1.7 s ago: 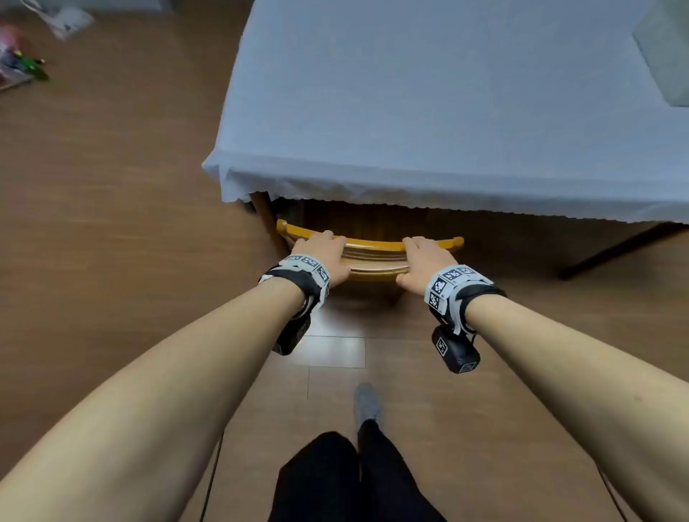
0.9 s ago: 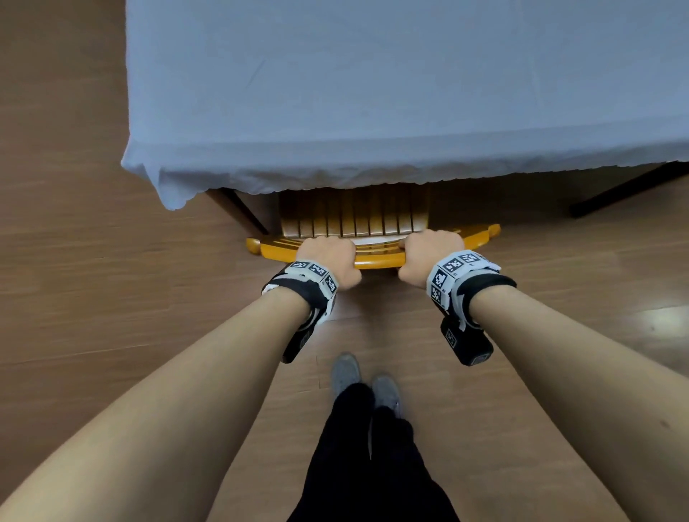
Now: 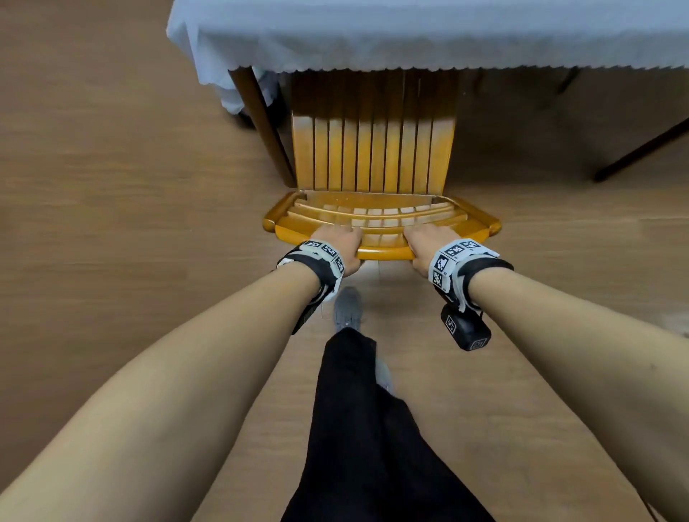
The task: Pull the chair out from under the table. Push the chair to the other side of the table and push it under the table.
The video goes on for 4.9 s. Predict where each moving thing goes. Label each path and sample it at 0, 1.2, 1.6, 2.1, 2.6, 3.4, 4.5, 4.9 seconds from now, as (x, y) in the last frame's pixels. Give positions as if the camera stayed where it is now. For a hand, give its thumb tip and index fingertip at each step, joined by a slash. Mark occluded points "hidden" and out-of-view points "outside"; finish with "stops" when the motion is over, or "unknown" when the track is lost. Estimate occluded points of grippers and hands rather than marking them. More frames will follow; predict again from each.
wooden slatted chair: (375, 183) (382, 451) (392, 513) outside (406, 300) (406, 300) hidden hidden
left hand: (361, 255)/(354, 241) outside outside outside outside outside outside outside
right hand: (419, 258)/(414, 246) outside outside outside (170, 502)/(196, 429) outside outside outside

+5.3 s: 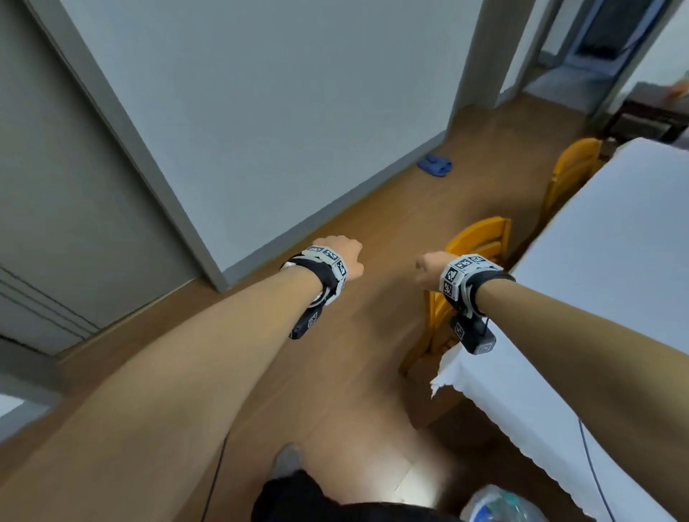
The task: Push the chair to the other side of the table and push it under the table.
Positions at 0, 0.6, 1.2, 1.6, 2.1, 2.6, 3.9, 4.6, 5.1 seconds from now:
wooden slatted chair: (465, 264) (465, 264) (465, 264) (465, 249) (463, 272) (455, 261) (331, 265) (231, 309) (190, 338)
left hand: (354, 264)/(352, 255) (438, 199)/(442, 200) (497, 184)/(507, 192) (470, 216)/(478, 230) (467, 241)/(470, 250) (447, 228)/(451, 236) (265, 275)/(279, 271) (160, 338)/(179, 332) (110, 368)/(129, 363)
right hand: (417, 277)/(424, 272) (471, 242)/(480, 243) (500, 224)/(509, 233) (444, 235)/(455, 251) (445, 256)/(448, 261) (430, 249)/(432, 254) (271, 295)/(287, 291) (178, 366)/(186, 361) (123, 401)/(135, 399)

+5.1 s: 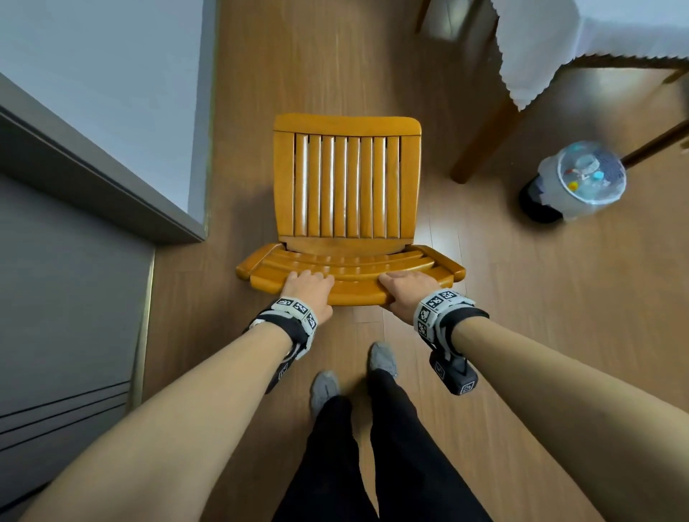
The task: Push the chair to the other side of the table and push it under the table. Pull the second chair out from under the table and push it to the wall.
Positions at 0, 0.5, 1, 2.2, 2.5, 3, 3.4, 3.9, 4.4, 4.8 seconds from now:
wooden slatted chair: (348, 215) (374, 219) (349, 237) stops
wooden slatted chair: (436, 13) (436, 13) (436, 13) (436, 13) (436, 13) (436, 13) (436, 13) outside outside outside
left hand: (325, 300)/(328, 284) (349, 306)/(347, 286) (420, 128)/(408, 126) outside outside outside outside outside outside outside
right hand: (379, 301)/(383, 291) (402, 304)/(406, 293) (503, 160)/(494, 168) outside outside outside outside outside outside outside

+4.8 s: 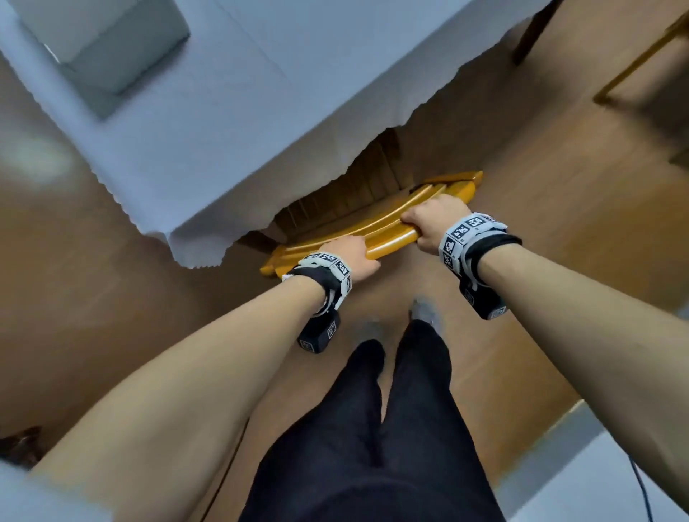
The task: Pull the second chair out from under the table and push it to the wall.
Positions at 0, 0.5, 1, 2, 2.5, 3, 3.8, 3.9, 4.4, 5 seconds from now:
wooden slatted chair: (361, 210) (380, 244) (361, 333) (283, 442) (294, 440) (293, 434) (334, 423) (345, 421) (435, 442) (508, 459)
left hand: (380, 261)/(364, 254) (352, 377)/(337, 341) (250, 494)/(260, 451) outside outside outside (183, 513)/(206, 511) (215, 507)/(238, 507) (390, 466)/(399, 467) (560, 442)/(549, 438)
right hand: (418, 234)/(416, 230) (388, 374)/(386, 365) (284, 515)/(297, 500) outside outside outside outside outside outside outside

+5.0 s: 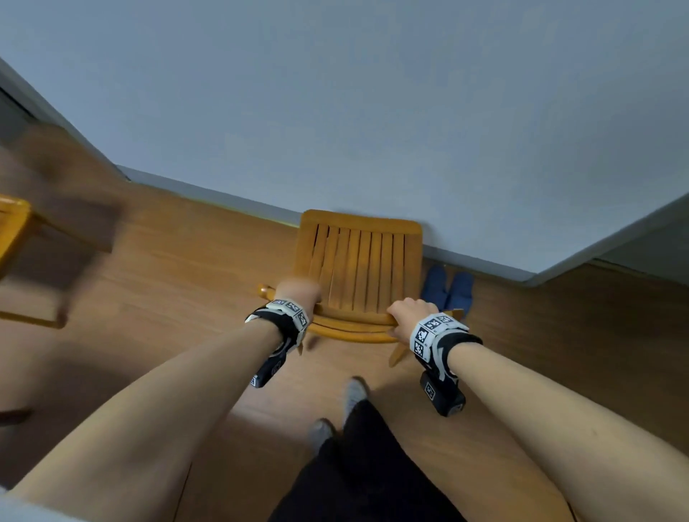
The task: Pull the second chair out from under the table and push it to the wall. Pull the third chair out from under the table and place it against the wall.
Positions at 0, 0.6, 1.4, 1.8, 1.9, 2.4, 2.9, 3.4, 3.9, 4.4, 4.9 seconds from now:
wooden slatted chair: (358, 282) (350, 252) (326, 271) (404, 284) stops
left hand: (308, 306)/(311, 310) (286, 290)/(293, 288) (256, 319)/(252, 292) (110, 328)/(97, 301) (72, 341)/(54, 312) outside outside outside outside outside outside
right hand: (389, 329)/(395, 325) (360, 315)/(368, 312) (298, 300)/(304, 289) (201, 269)/(199, 255) (165, 270)/(162, 258) outside outside outside outside outside outside

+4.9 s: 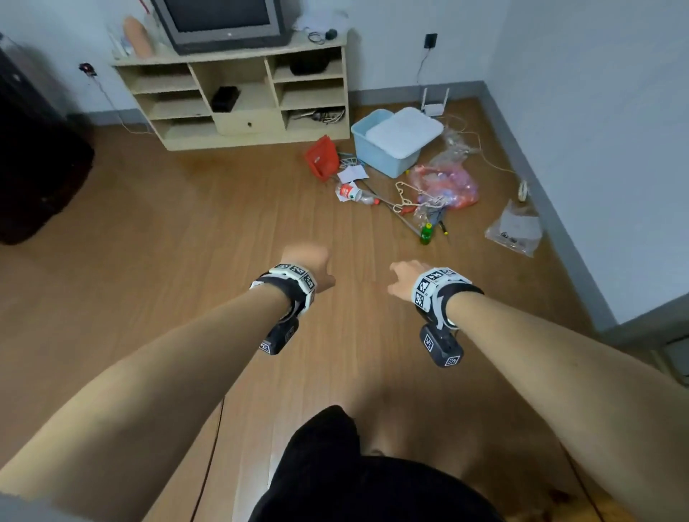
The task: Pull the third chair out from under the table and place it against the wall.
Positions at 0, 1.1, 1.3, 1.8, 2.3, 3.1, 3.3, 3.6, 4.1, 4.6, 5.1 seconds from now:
left hand: (332, 277)/(325, 258) (683, 426)/outside (677, 477)/outside (686, 480)/(683, 517) outside outside outside unknown
right hand: (394, 288)/(397, 274) (660, 493)/outside (635, 515)/outside (613, 473)/(625, 513) outside outside outside unknown

